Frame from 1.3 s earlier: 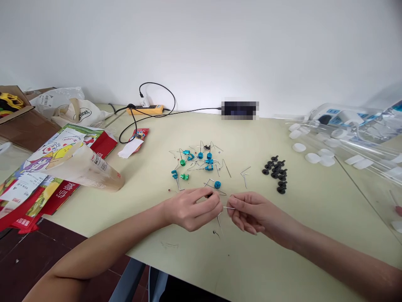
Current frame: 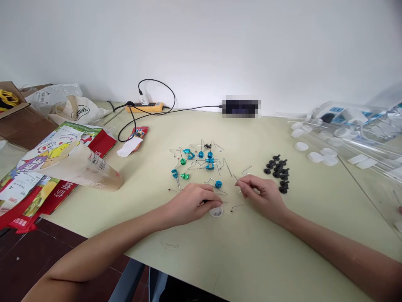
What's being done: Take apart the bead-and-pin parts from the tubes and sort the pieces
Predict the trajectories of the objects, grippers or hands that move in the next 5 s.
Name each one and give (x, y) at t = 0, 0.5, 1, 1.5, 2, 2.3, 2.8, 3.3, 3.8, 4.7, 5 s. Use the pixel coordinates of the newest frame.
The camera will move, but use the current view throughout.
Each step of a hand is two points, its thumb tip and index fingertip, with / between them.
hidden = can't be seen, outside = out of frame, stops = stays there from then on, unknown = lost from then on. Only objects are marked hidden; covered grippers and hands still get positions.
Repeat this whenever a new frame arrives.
silver hex key: (236, 179) (237, 175) (237, 175) (238, 173) (233, 181) (225, 196) (226, 197) (226, 199) (227, 205) (231, 206) (235, 205)
black bead: (204, 202) (195, 176) (198, 181) stops
green bead: (183, 161) (183, 161) (182, 159) (181, 157) (205, 170) (217, 189) (218, 193) (218, 195) (220, 201) (219, 206) (218, 208)
left hand: (220, 202)/(222, 208) (207, 175)/(208, 172) (196, 165)/(193, 172) (187, 157)/(185, 158) (208, 172)/(209, 169) (224, 200)/(218, 191) (224, 204)/(219, 195) (225, 206)/(221, 197) (226, 213)/(223, 207) (224, 205)/(225, 215) (220, 204)/(225, 211)
right hand: (239, 183)/(239, 191) (240, 179)/(238, 187) (240, 178)/(237, 187) (242, 177)/(239, 185) (237, 187)/(232, 190) (231, 200)/(225, 208) (233, 200)/(228, 208) (233, 200)/(228, 210) (232, 206)/(229, 218) (237, 208)/(251, 227) (245, 198)/(249, 231)

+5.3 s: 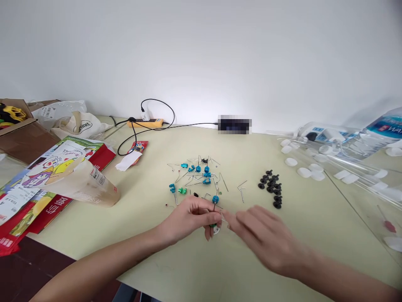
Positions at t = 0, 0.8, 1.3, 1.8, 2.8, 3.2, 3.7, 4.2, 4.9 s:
silver hex key: (224, 214) (232, 225) (225, 220) (225, 222) (234, 186) (235, 194) (234, 197) (231, 197) (235, 201)
green bead: (214, 226) hidden hidden hidden hidden hidden (172, 176) (173, 172) (173, 172)
blue bead: (172, 188) (172, 188) (172, 188) (172, 188) (172, 188) (172, 188) (172, 188) (170, 189) (201, 194)
left hand: (222, 218)/(221, 230) (219, 219)/(222, 230) (219, 217)/(219, 228) (214, 222)/(221, 226) (212, 216)/(219, 220) (192, 183)/(191, 185) (181, 168)/(184, 169) (172, 194)/(173, 197) (203, 189)/(205, 190)
right hand: (238, 233)/(224, 231) (236, 231)/(223, 218) (238, 231)/(222, 228) (230, 224)/(225, 239) (238, 185)/(245, 199) (236, 189)/(241, 203) (235, 191)/(239, 204) (236, 191)/(242, 203) (236, 193)/(234, 197)

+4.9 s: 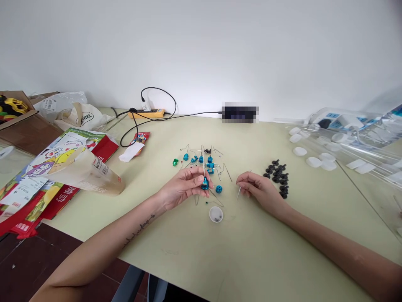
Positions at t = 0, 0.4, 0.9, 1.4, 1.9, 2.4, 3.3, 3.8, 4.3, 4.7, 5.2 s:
silver hex key: (239, 190) (234, 188) (227, 194) (225, 198) (226, 199) (226, 207) (227, 196) (226, 204) (228, 203) stops
blue bead: (205, 184) (204, 181) (216, 195) (218, 200) (218, 198) (216, 212) hidden hidden hidden hidden hidden
left hand: (206, 178)/(208, 179) (208, 184)/(210, 180) (217, 191)/(223, 193) (221, 198)/(221, 197) (222, 201)/(223, 201) (225, 205)/(227, 214) (217, 194)/(220, 199) (221, 201)/(224, 209) (216, 204)/(222, 207) (215, 199)/(220, 202) (219, 196)/(219, 203)
right hand: (240, 183)/(239, 187) (241, 185)/(237, 189) (236, 198)/(236, 205) (233, 199)/(236, 210) (232, 197)/(235, 211) (234, 215)/(228, 213) (240, 199)/(227, 195) (233, 210)/(228, 217) (230, 207)/(229, 226) (237, 194)/(231, 220) (236, 205)/(224, 198)

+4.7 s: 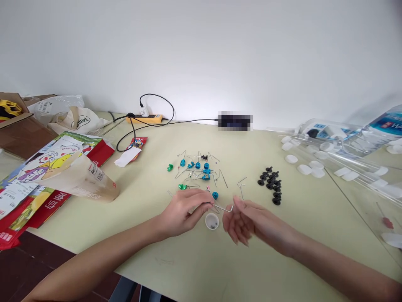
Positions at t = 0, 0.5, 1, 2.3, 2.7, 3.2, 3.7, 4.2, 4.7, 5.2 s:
silver hex key: (225, 209) (223, 207) (224, 210) (234, 182) (233, 182) (231, 183) (230, 184) (233, 180) (229, 191) (218, 198)
blue bead: hidden hidden (206, 201) (204, 208) (198, 199) (192, 189) (192, 189) (192, 189) hidden hidden
blue bead: (198, 165) (198, 165) (198, 165) (198, 165) (198, 165) (198, 165) (200, 164) (207, 165) (214, 186) (211, 195)
left hand: (210, 206)/(215, 209) (215, 202)/(215, 209) (213, 203)/(215, 207) (214, 211)/(216, 218) (204, 193)/(200, 192) (192, 166)/(193, 164) (201, 165)/(200, 165) (213, 167)/(201, 166) (219, 193)/(218, 181) (219, 207)/(207, 195)
right hand: (232, 201)/(226, 227) (231, 212)/(219, 205) (228, 201)/(222, 221) (237, 187)/(236, 192) (237, 187)/(236, 192) (236, 188)/(235, 194) (236, 189)/(234, 194) (237, 186)/(231, 189) (231, 195)/(248, 217) (221, 197)/(239, 213)

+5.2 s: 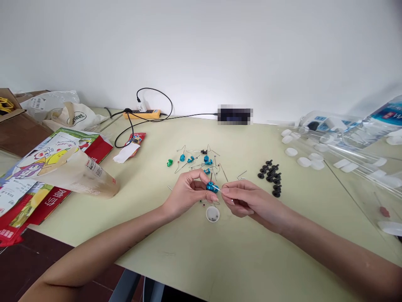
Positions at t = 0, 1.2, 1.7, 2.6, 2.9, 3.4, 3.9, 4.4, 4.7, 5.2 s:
silver hex key: (219, 190) (219, 190) (219, 186) (221, 185) (218, 187) (218, 184) (217, 185) (222, 185) (218, 183) (217, 181)
blue bead: (212, 187) (211, 198) (207, 192) (194, 188) hidden hidden hidden (193, 186) (207, 192) hidden
left hand: (220, 200)/(208, 188) (218, 188)/(217, 199) (215, 185)/(215, 194) (215, 186)/(214, 192) (216, 186)/(215, 195) (215, 184)/(214, 190) (215, 185)/(215, 192) (215, 185)/(215, 191) (216, 184)/(216, 193) (214, 183)/(213, 189)
right hand: (222, 190)/(240, 205) (226, 191)/(224, 194) (224, 188)/(226, 198) (226, 176)/(222, 197) (222, 187)/(218, 192) (222, 186)/(221, 197) (221, 183)/(222, 201) (226, 177)/(225, 199) (222, 187)/(219, 193) (229, 179)/(226, 187)

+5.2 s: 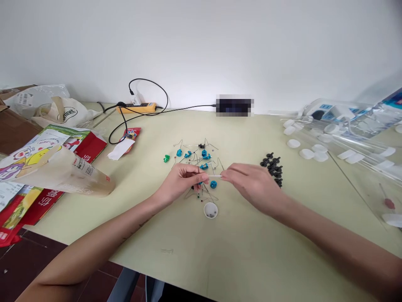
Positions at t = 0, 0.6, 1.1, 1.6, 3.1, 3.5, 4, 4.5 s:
silver hex key: (215, 176) (230, 155) (227, 158) (225, 159) (227, 170) (223, 170) (214, 176) (215, 178)
blue bead: hidden hidden (185, 167) hidden hidden (177, 167) hidden hidden
blue bead: (204, 166) (204, 166) (204, 166) (204, 166) (194, 157) (209, 180) (203, 174) (204, 177)
left hand: (212, 179)/(211, 184) (213, 194)/(211, 203) (196, 171)/(191, 171) (183, 165)/(181, 163) (194, 154)/(194, 155) (211, 179)/(218, 177) (210, 181)/(206, 175) (212, 179)/(212, 181)
right hand: (227, 174)/(225, 182) (239, 159)/(235, 165) (235, 161)/(233, 168) (233, 163)/(232, 169) (232, 167)/(229, 178) (227, 172)/(224, 181) (223, 179)/(217, 187) (223, 180)/(221, 193)

